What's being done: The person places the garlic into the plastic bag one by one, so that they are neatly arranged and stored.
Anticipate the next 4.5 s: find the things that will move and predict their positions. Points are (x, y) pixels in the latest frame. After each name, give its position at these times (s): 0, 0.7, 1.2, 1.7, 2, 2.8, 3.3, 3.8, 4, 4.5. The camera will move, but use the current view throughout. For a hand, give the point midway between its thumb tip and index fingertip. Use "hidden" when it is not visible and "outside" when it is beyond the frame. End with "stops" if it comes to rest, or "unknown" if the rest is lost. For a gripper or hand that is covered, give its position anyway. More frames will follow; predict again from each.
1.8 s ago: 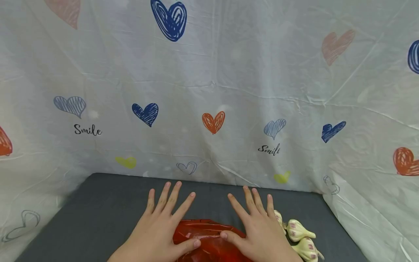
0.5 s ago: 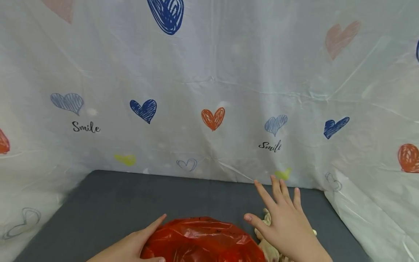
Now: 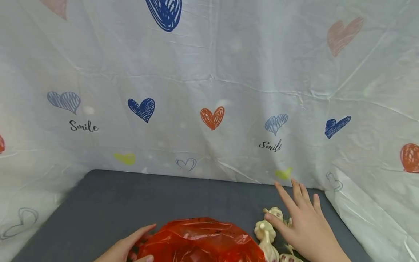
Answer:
left hand: (152, 238) (149, 248) stops
right hand: (269, 197) (293, 206) (301, 206) (308, 213) (312, 226) (306, 236) (309, 238) stops

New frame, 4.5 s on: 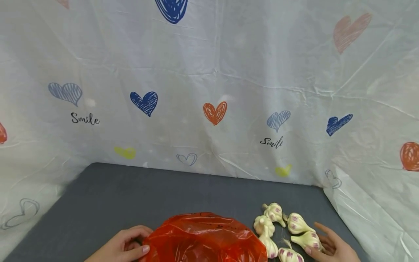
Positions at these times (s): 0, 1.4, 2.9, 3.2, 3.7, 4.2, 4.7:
white garlic bulb with purple streaks: (308, 241) (309, 234) (258, 224) (251, 228) (245, 231) (239, 236) (231, 245)
right hand: (308, 233) (308, 227) (256, 220) (250, 225) (242, 228) (237, 232) (231, 242)

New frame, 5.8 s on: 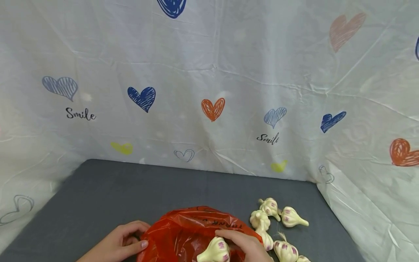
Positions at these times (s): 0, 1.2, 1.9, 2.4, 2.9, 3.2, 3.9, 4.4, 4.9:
white garlic bulb with purple streaks: (216, 252) (212, 255) (210, 257) (206, 254) stops
right hand: (216, 246) (211, 250) (207, 253) (206, 254) (213, 249) (214, 248) (221, 243) (235, 228) (255, 210)

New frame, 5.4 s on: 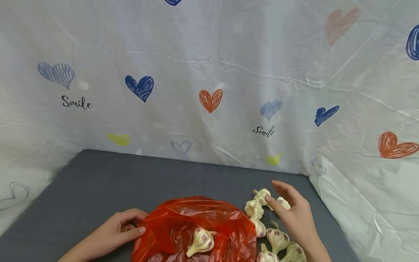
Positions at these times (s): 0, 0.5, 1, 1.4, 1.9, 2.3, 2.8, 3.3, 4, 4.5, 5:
right hand: (267, 188) (270, 189) (271, 190) (271, 191) (272, 191) (274, 193) (274, 197) (274, 200) (273, 199) (275, 194) (271, 191)

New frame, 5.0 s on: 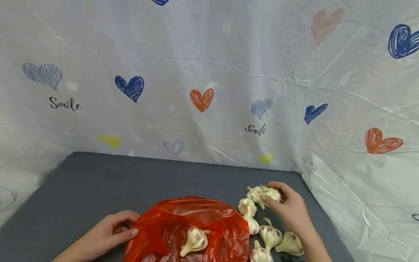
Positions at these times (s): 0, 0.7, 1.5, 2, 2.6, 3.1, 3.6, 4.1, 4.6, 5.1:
white garlic bulb with purple streaks: (271, 196) (266, 197) (260, 201) (256, 206) (250, 210) (245, 215) (239, 219) (232, 224) (225, 233) (221, 238)
right hand: (263, 189) (256, 192) (250, 196) (246, 199) (239, 204) (234, 209) (229, 213) (222, 220) (214, 229) (209, 234)

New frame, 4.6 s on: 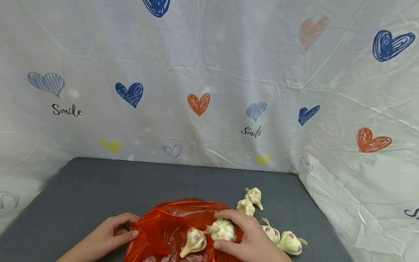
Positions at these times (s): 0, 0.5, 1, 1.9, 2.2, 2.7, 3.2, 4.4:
white garlic bulb with purple streaks: (223, 231) (219, 236) (218, 241) (219, 250) stops
right hand: (212, 229) (208, 234) (205, 241) (204, 245) (203, 245) (205, 243) (208, 239) (223, 221)

